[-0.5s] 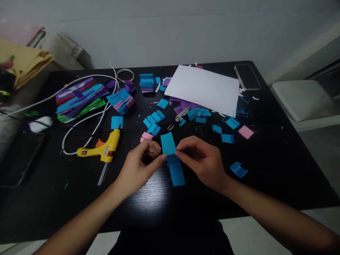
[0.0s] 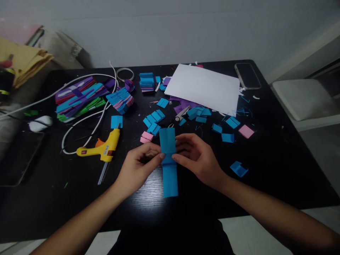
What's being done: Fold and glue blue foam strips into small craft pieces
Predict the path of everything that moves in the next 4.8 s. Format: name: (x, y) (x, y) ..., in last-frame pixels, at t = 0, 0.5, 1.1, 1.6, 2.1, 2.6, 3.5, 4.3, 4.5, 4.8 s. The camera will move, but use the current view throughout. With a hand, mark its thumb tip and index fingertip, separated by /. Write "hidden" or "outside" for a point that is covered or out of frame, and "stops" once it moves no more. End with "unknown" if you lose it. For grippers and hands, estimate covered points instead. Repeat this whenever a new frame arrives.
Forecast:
blue folded foam strip: (169, 161) (169, 168) (169, 172) (168, 172) (167, 172) (169, 165) (173, 152) (169, 152) stops
left hand: (165, 155)/(165, 157) (167, 157)/(167, 158) (165, 158)/(166, 159) (165, 156)/(169, 155) (166, 157)/(166, 161) (159, 149)/(161, 153) (163, 159)/(167, 156) stops
right hand: (172, 158)/(175, 142) (170, 159)/(171, 155) (177, 151)/(171, 153) (168, 159)/(169, 158) (170, 159)/(170, 160) (173, 165)/(170, 155) (181, 158)/(172, 150) (171, 160)/(173, 152) stops

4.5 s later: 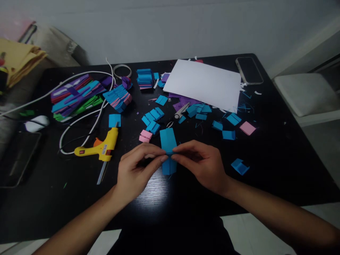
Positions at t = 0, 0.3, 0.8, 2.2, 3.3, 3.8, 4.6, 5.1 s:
blue folded foam strip: (168, 152) (169, 153) (169, 154) (169, 156) (167, 156) (169, 157) (175, 152) (168, 157)
right hand: (171, 158)/(172, 152) (171, 158)/(172, 153) (172, 156)/(172, 152) (170, 160)/(173, 153) (173, 159)/(176, 144) (169, 161)/(171, 159) (173, 155)/(178, 158) (169, 162)/(169, 160)

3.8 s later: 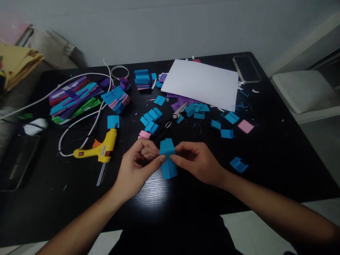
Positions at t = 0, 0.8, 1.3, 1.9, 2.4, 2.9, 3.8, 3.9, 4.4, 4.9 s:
blue folded foam strip: (168, 157) (174, 151) (167, 157) (162, 153) (168, 151) (166, 154) (155, 141) (155, 142) (162, 154) (167, 154)
left hand: (165, 156)/(157, 153) (158, 155)/(158, 157) (166, 160)/(166, 160) (161, 156)/(161, 158) (159, 152)/(162, 145) (163, 156)/(165, 149) (156, 144)/(152, 156) (157, 144)/(153, 155) (160, 149)/(156, 152) (163, 156)/(162, 156)
right hand: (168, 161)/(170, 159) (172, 155)/(176, 158) (168, 162)/(168, 159) (171, 155)/(172, 154) (167, 158)/(170, 155) (174, 146)/(172, 150) (167, 162)/(169, 156) (169, 161)/(170, 158) (166, 166)/(164, 154) (167, 157)/(169, 144)

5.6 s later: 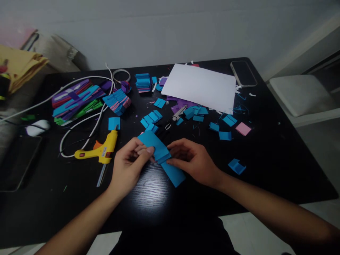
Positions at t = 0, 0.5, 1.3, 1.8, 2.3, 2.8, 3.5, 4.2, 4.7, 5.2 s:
blue folded foam strip: (163, 157) (164, 155) (168, 162) (167, 153) (165, 165) (164, 162) (168, 155) (167, 157) (167, 164) (168, 172)
left hand: (156, 148)/(153, 152) (159, 150)/(154, 152) (164, 159)/(162, 149) (163, 157)/(163, 152) (161, 161)/(167, 159) (160, 156)/(161, 157) (160, 153)/(162, 154) (165, 158)/(164, 165) (164, 158)/(161, 160) (159, 157)/(163, 157)
right hand: (166, 163)/(166, 149) (166, 162)/(165, 156) (169, 159)/(168, 159) (170, 155)/(169, 153) (171, 160)/(170, 161) (170, 159)/(169, 156) (175, 151)/(173, 151) (170, 160)/(176, 138) (166, 161)/(169, 154) (173, 152)/(170, 151)

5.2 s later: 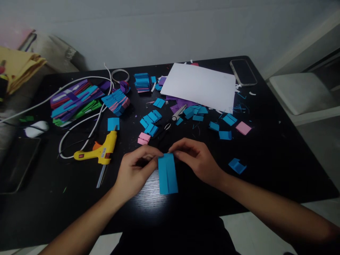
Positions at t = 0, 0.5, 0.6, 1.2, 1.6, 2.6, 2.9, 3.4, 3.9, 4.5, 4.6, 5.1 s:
blue folded foam strip: (168, 173) (167, 173) (167, 172) (164, 171) (167, 171) (167, 161) (166, 154) (166, 153) (165, 164) (172, 176) (173, 175) (175, 175)
left hand: (159, 158)/(163, 157) (161, 160)/(164, 155) (163, 160)/(165, 158) (160, 156)/(161, 159) (162, 157)/(163, 160) (157, 160)/(161, 155) (162, 160)/(159, 145) (159, 158)/(162, 151) (156, 160)/(163, 155) (162, 170)/(172, 159) (162, 169)/(170, 158) (165, 168)/(168, 157)
right hand: (173, 153)/(170, 151) (168, 160)/(169, 157) (168, 161)/(168, 158) (171, 157)/(171, 158) (169, 157)/(169, 158) (173, 155)/(166, 141) (172, 153)/(169, 138) (174, 152)/(169, 138) (172, 153)/(168, 143) (169, 160)/(168, 152) (170, 160)/(168, 152) (169, 159)/(170, 155)

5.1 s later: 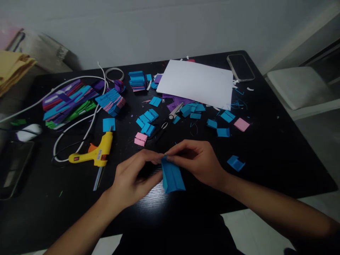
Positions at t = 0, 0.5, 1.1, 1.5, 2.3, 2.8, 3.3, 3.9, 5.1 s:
blue folded foam strip: (172, 175) (173, 175) (174, 179) (173, 178) (173, 176) (175, 180) (175, 180) (174, 176) (170, 191)
left hand: (162, 169)/(165, 158) (162, 171)/(165, 157) (161, 174)/(167, 160) (160, 172)/(166, 157) (165, 171)/(168, 161) (163, 167)/(167, 162) (163, 169)/(167, 163) (159, 173)/(163, 170) (162, 170)/(160, 181)
right hand: (166, 160)/(167, 155) (165, 162)/(166, 155) (166, 162)/(167, 154) (166, 162)/(166, 154) (165, 169)/(166, 156) (165, 166)/(167, 156) (167, 166)/(166, 155) (178, 163)/(167, 164) (178, 187)/(173, 189)

